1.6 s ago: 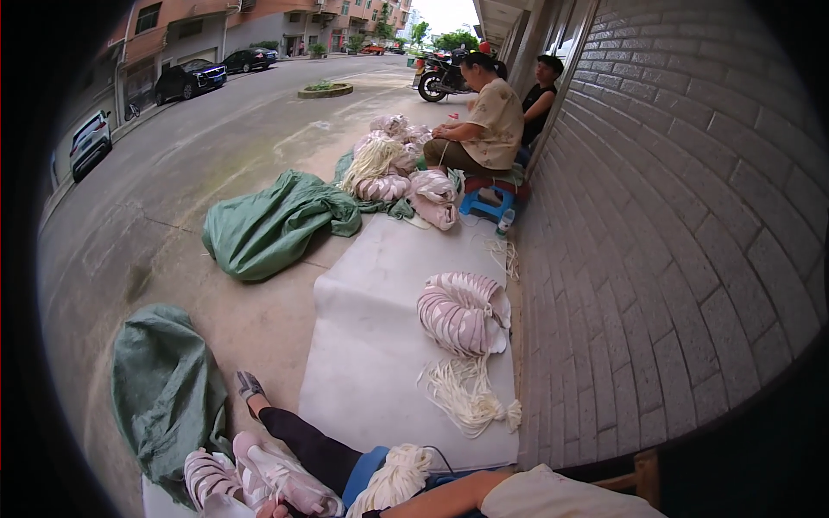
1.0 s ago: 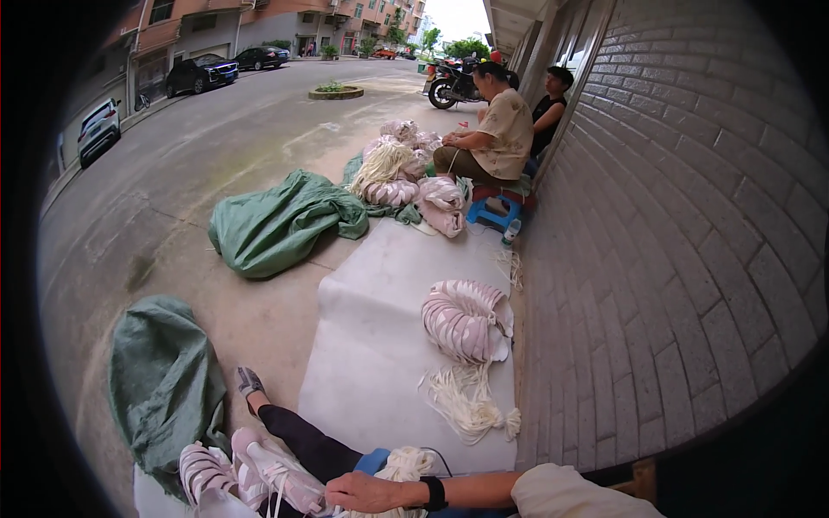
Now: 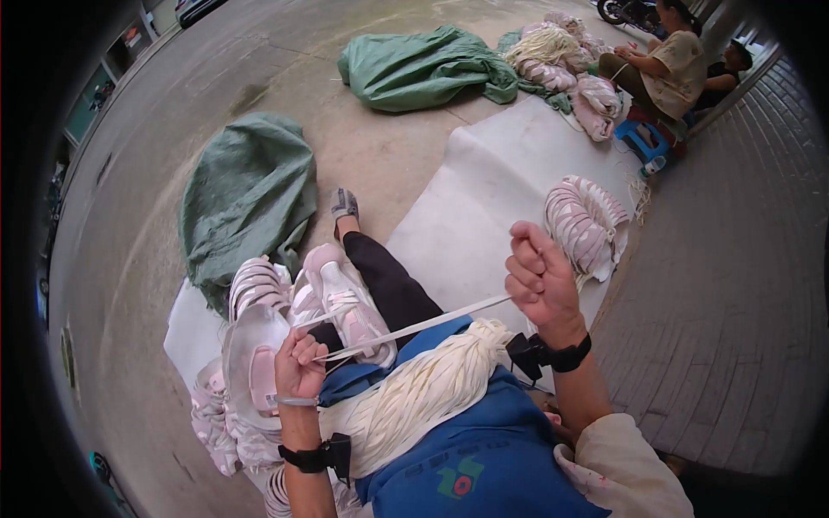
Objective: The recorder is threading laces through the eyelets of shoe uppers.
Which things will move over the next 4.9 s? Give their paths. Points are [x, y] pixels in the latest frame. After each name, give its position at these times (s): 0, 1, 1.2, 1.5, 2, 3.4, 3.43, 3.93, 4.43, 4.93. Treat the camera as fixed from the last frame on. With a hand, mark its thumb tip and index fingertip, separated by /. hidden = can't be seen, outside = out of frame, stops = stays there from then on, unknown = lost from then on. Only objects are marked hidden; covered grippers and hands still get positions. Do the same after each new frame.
pink and white shoe upper: [347, 303] [348, 311] [349, 308] [356, 311] [360, 317] [337, 312] [336, 313] [340, 302] stops
white shoelace: [389, 337] [374, 385] [367, 378] [338, 340] [418, 352] [344, 318] [343, 320] [341, 314] [341, 309] [345, 318]
left hand: [293, 329]/[298, 336] [314, 363]/[322, 373] [308, 359]/[312, 365] [312, 363]/[319, 371] [306, 350]/[302, 357] [395, 373]/[409, 380] [388, 372]/[404, 378] [344, 330]/[352, 331] [339, 333]/[353, 329] [333, 341]/[347, 343]
right hand: [534, 232]/[513, 233] [537, 232]/[501, 244] [540, 229]/[505, 240] [516, 244]/[489, 252] [630, 229]/[592, 230] [363, 336]/[367, 351] [363, 339]/[366, 354] [366, 373]/[368, 369] [365, 388]/[363, 379] [381, 338]/[379, 337]

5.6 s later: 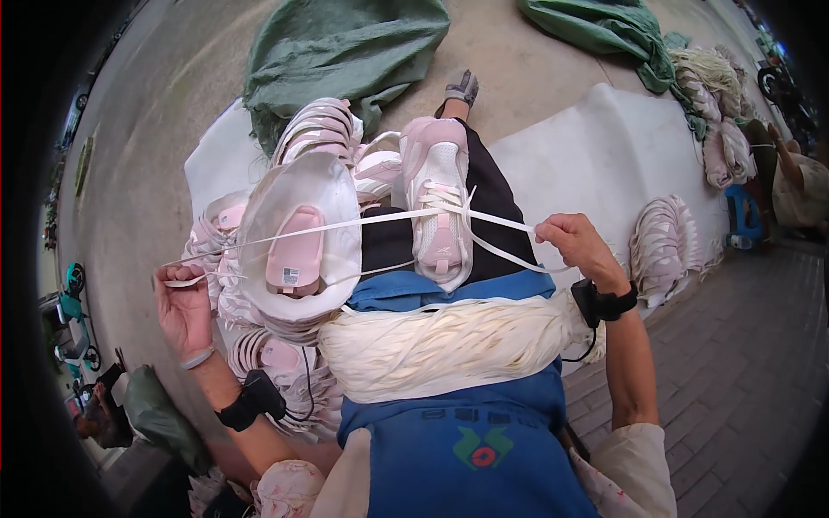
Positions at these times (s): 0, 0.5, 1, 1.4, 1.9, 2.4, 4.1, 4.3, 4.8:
left hand: [159, 279]/[162, 271] [128, 283]/[133, 262] [404, 207]/[402, 212] [404, 201]/[396, 205] [405, 206]/[402, 208] [359, 216]/[370, 203] [406, 209]/[400, 205] [407, 207]/[401, 204] [408, 211]/[403, 213]
right hand: [541, 228]/[543, 243] [512, 204]/[518, 204] [501, 202]/[504, 202] [489, 218]/[496, 214] [485, 238]/[487, 233] [510, 245]/[506, 237] [478, 215]/[475, 210] stops

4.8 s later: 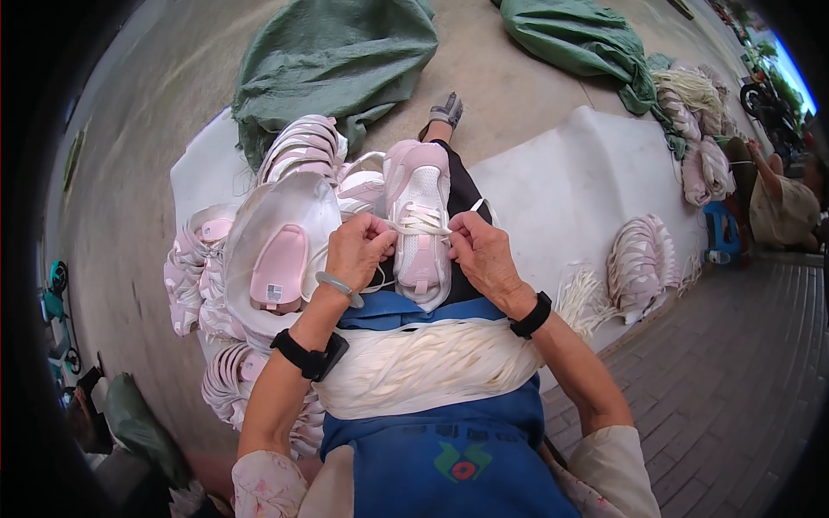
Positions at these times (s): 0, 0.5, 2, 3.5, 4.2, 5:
pink and white shoe upper: [421, 223] [415, 222] [415, 199] [442, 222] [426, 226] [423, 224]
white shoelace: [421, 225] [415, 224] [440, 214] [436, 226] [425, 229] [423, 228]
left hand: [390, 234]/[385, 234] [388, 237]/[378, 230] [392, 232]/[388, 235] [428, 351]/[428, 349] [375, 297]/[379, 294] [401, 254]/[401, 249]
right hand: [456, 233]/[455, 228] [442, 241]/[448, 231] [414, 248]/[413, 240] [471, 278]/[466, 273] [463, 268]/[458, 265] [454, 255]/[451, 250]

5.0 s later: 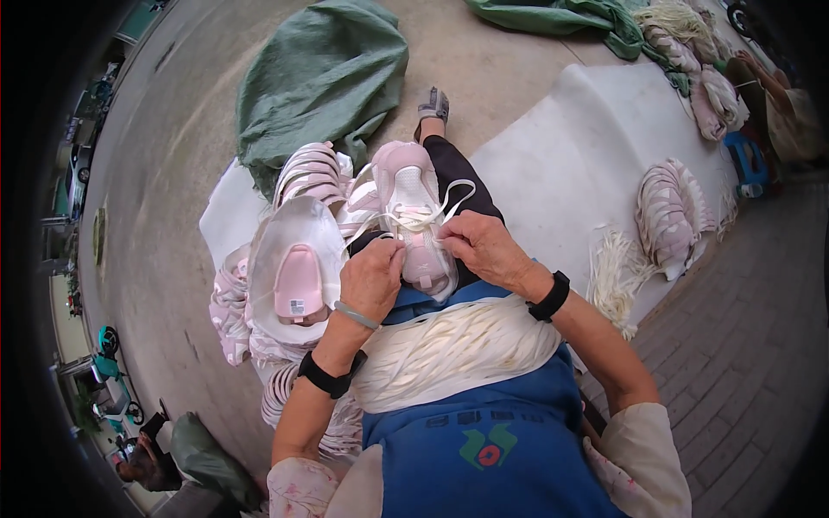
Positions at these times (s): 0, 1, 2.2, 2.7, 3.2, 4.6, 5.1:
pink and white shoe upper: [414, 218] [403, 204] [400, 193] [404, 188] [404, 192] [406, 198] [407, 202]
white shoelace: [414, 221] [408, 216] [414, 206] [442, 204] [436, 203] [421, 205] [417, 211]
left hand: [400, 250]/[400, 246] [398, 245]/[395, 246] [401, 234]/[395, 239] [408, 247]/[404, 244] [409, 241]/[404, 242] [400, 238]/[396, 238] [395, 237]/[385, 232]
right hand: [450, 240]/[447, 237] [421, 244]/[423, 239] [412, 245]/[416, 239] [408, 265]/[417, 254] [419, 226]/[430, 226] [422, 233]/[424, 231] [420, 236]/[421, 232]

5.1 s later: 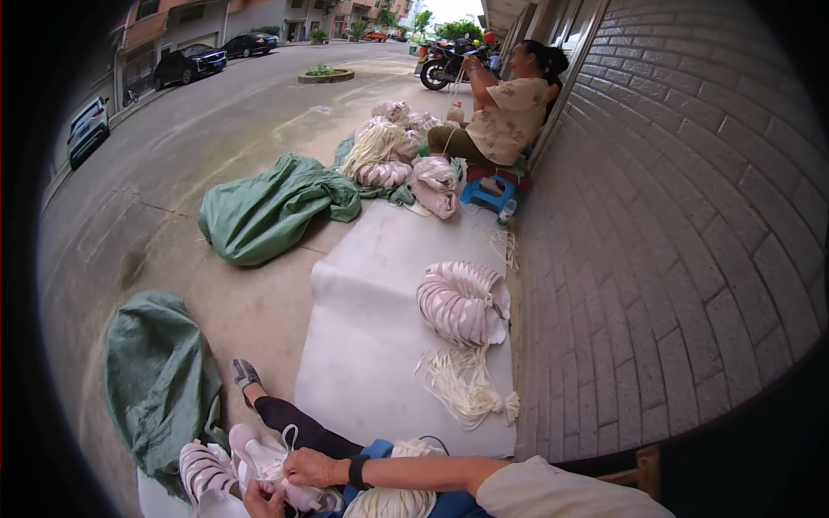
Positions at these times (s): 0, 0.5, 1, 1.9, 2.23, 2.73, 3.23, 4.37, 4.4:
white shoelace: [278, 464] [277, 457] [286, 446] [275, 473] [278, 462] [278, 468] [282, 461] [276, 460] [275, 461]
left hand: [280, 488]/[272, 488] [277, 485]/[273, 485] [281, 489]/[278, 489] [284, 500]/[283, 503] [284, 481]/[277, 481] [284, 490]/[281, 489] [285, 482]/[281, 483] [281, 488]/[279, 488] [279, 488]/[277, 488]

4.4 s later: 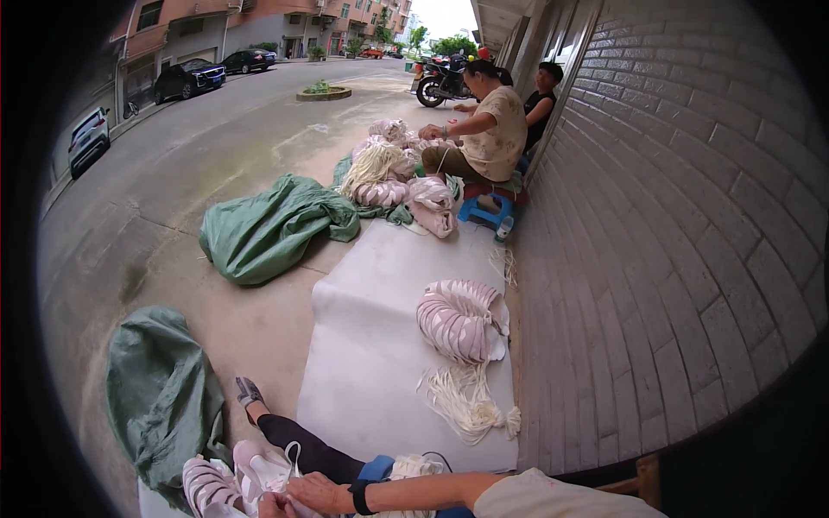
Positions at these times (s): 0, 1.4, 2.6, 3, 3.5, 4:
pink and white shoe upper: [268, 474] [275, 477] [283, 484] stops
left hand: [285, 502]/[283, 503] [335, 491]/[332, 488] [288, 501]/[280, 497] [285, 500]/[286, 500] [288, 501]/[284, 500] [284, 507]/[281, 500]
right hand: [297, 496]/[295, 493] [303, 471]/[305, 472] [320, 489]/[318, 486] [310, 491]/[317, 493] [320, 494]/[322, 490] [313, 491]/[314, 485]

